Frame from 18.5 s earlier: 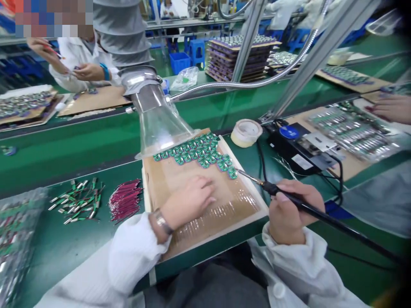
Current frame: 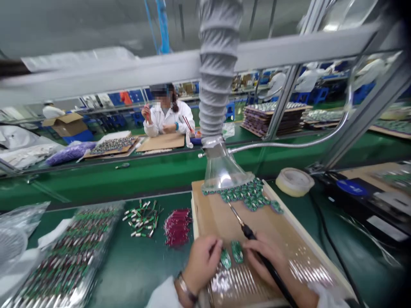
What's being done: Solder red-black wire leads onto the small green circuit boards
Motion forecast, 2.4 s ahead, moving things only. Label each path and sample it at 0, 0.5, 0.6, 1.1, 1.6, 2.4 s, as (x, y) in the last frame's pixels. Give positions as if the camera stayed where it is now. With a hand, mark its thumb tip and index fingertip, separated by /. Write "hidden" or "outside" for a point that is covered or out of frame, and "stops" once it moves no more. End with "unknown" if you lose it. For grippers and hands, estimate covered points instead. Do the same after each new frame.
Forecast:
black soldering iron: (252, 238) (260, 237) (256, 238) (249, 239) (230, 244) (243, 243)
left hand: (221, 239)/(221, 253) (223, 246)/(219, 242) (229, 262)/(220, 241) (224, 271)/(215, 245) (216, 260)/(220, 268) (219, 264)/(222, 270)
right hand: (251, 247)/(245, 247) (255, 252)/(251, 248) (251, 252)/(247, 245) (245, 257)/(238, 244) (229, 265)/(222, 252) (240, 255)/(233, 246)

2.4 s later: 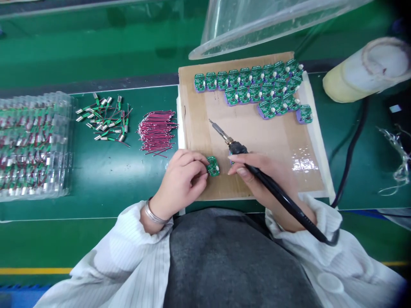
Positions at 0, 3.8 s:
black soldering iron: (244, 157) (269, 165)
right hand: (235, 169)/(227, 159) (258, 173)/(257, 163)

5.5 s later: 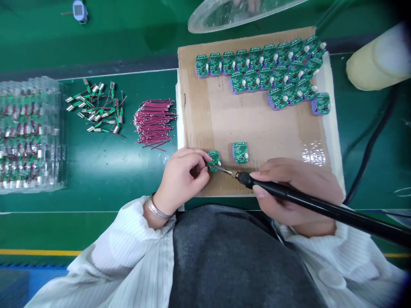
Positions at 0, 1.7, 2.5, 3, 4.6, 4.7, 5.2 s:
black soldering iron: (263, 186) (260, 190) (275, 188) hidden hidden (272, 162) (232, 158)
right hand: (253, 186)/(251, 182) (254, 186)/(252, 187) (271, 187)/(269, 180) unknown

